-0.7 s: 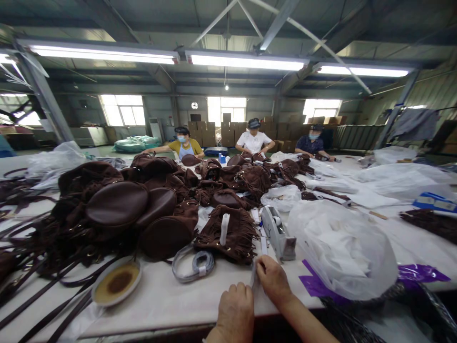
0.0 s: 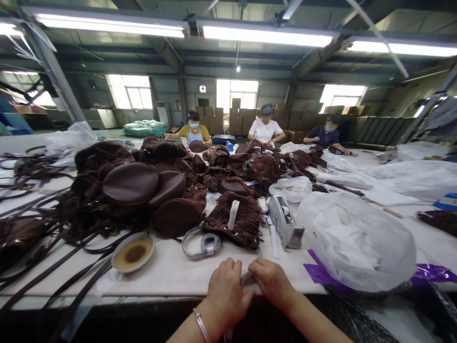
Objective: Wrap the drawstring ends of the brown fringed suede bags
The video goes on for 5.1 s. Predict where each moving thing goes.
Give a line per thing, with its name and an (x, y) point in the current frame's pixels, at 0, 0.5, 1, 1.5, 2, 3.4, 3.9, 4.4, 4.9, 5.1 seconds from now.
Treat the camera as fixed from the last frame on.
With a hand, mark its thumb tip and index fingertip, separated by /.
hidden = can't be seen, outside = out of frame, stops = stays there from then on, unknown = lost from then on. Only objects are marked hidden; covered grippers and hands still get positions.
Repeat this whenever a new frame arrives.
brown strap in translucent white wrapping: (248, 279) (235, 278) (227, 275) (236, 273) (237, 275) (235, 264) (235, 264) (234, 261) (235, 264) (236, 264)
left hand: (249, 292)/(243, 272) (212, 280)/(219, 283) (221, 273)/(218, 287) (227, 269)/(226, 271) (234, 269)/(227, 279) (226, 271)/(230, 275) (231, 277)/(232, 267) (231, 268)/(236, 267) (231, 275)/(233, 271) (234, 278)/(234, 275)
right hand: (255, 271)/(251, 278) (253, 276)/(244, 270) (239, 275)/(240, 282) (244, 271)/(238, 273) (236, 267)/(238, 265) (242, 260)/(243, 265) (241, 264)/(237, 268) (241, 260)/(239, 264) stops

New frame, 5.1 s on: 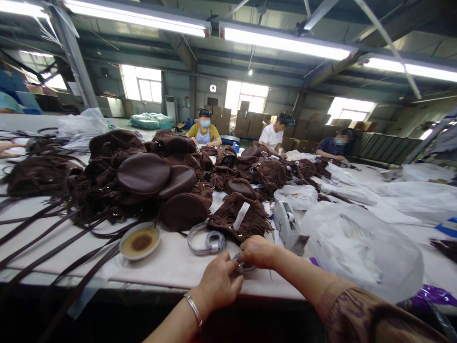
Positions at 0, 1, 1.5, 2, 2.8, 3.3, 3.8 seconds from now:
brown strap in translucent white wrapping: (241, 263) (242, 260) (245, 261) (247, 262) (250, 268) (249, 273) (251, 273)
left hand: (240, 277)/(238, 274) (242, 266)/(240, 267) (241, 268)/(242, 269) (249, 273)/(249, 267) (253, 275)/(253, 273) (251, 283)/(253, 282) (248, 281)/(252, 280)
right hand: (245, 262)/(246, 263) (246, 263)/(247, 263) (256, 262)/(250, 266) (254, 272)/(250, 271) (256, 267)/(252, 271) (242, 252)/(247, 245) (254, 263)/(249, 261)

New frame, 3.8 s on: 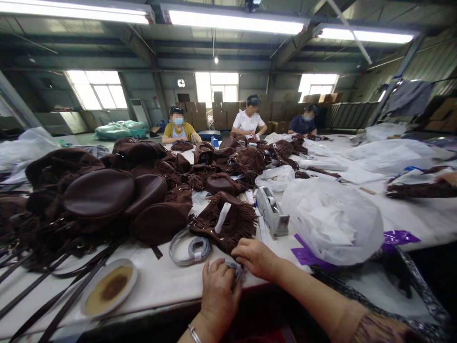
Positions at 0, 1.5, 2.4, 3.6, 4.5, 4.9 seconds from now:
brown strap in translucent white wrapping: (236, 271) (233, 269) (233, 271) (232, 270) (229, 254) (232, 255)
white paper strip: hidden (260, 231) (267, 235) (266, 232) (253, 274) (253, 282)
left hand: (234, 279)/(239, 277) (233, 277)/(234, 278) (233, 276)/(236, 278) (234, 277)/(235, 277) (232, 249)/(230, 258) (233, 250)/(229, 256)
right hand: (237, 259)/(233, 259) (268, 241)/(267, 241) (276, 243)/(276, 246) (279, 236)/(276, 239) (262, 282)/(267, 293) (258, 288)/(265, 302)

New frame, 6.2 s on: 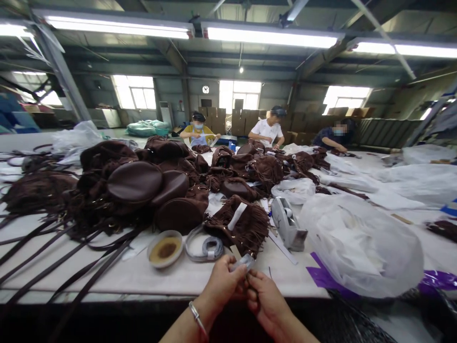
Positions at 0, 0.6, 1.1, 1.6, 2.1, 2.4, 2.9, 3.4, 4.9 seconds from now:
brown strap in translucent white wrapping: (242, 265) (240, 269) (236, 272) (239, 273) (236, 273) (239, 274) (240, 276) (241, 277) (239, 271)
white paper strip: (237, 256) (240, 258) (239, 265) (242, 271) (239, 269) (240, 271) hidden hidden (244, 268)
left hand: (250, 263)/(242, 263) (248, 273)/(242, 276) (245, 272)/(241, 283) (244, 276)/(239, 285) (245, 274)/(239, 286) (245, 276)/(241, 286) (244, 280)/(243, 286) unknown
right hand: (245, 272)/(246, 276) (250, 267)/(246, 273) (243, 262)/(239, 258) (242, 263)/(243, 269) (247, 270)/(244, 279) (246, 270)/(241, 272) (243, 271)/(241, 269) (251, 279)/(247, 277) (252, 276)/(250, 284)

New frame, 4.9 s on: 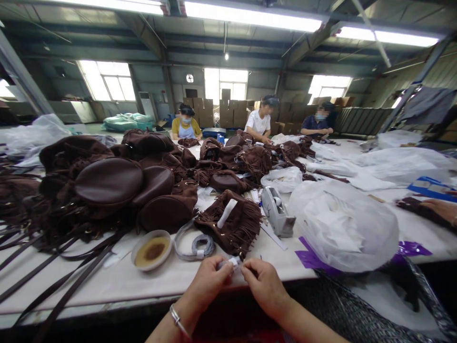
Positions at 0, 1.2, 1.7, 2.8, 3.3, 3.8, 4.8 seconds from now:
brown strap in translucent white wrapping: (230, 265) (227, 268) (227, 275) (227, 268) (227, 268) (227, 269) (229, 277)
white paper strip: (234, 261) (230, 264) (228, 272) (230, 266) (230, 267) (230, 268) (230, 273)
small piece of clear tape: hidden hidden hidden hidden hidden (290, 222) (233, 274)
left hand: (236, 262)/(231, 273) (233, 268)/(230, 277) (232, 275)/(232, 282) (231, 268)/(226, 280) unknown
right hand: (243, 269)/(241, 276) (241, 270)/(235, 270) (231, 262)/(238, 278) (297, 208)/(293, 213) (288, 211)/(290, 214) (291, 224)/(291, 229) (232, 275)/(239, 285)

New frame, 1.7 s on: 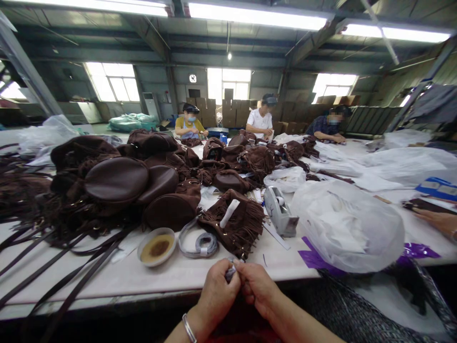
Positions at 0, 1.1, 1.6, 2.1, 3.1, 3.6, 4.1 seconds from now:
small piece of clear tape: hidden hidden hidden (293, 221) (237, 271) (236, 269) hidden
right hand: (234, 260)/(241, 276) (300, 208)/(296, 213) (291, 210)/(293, 214) (294, 223)/(294, 228) (236, 272)/(242, 282) (234, 267)/(242, 276) (238, 273)/(243, 275)

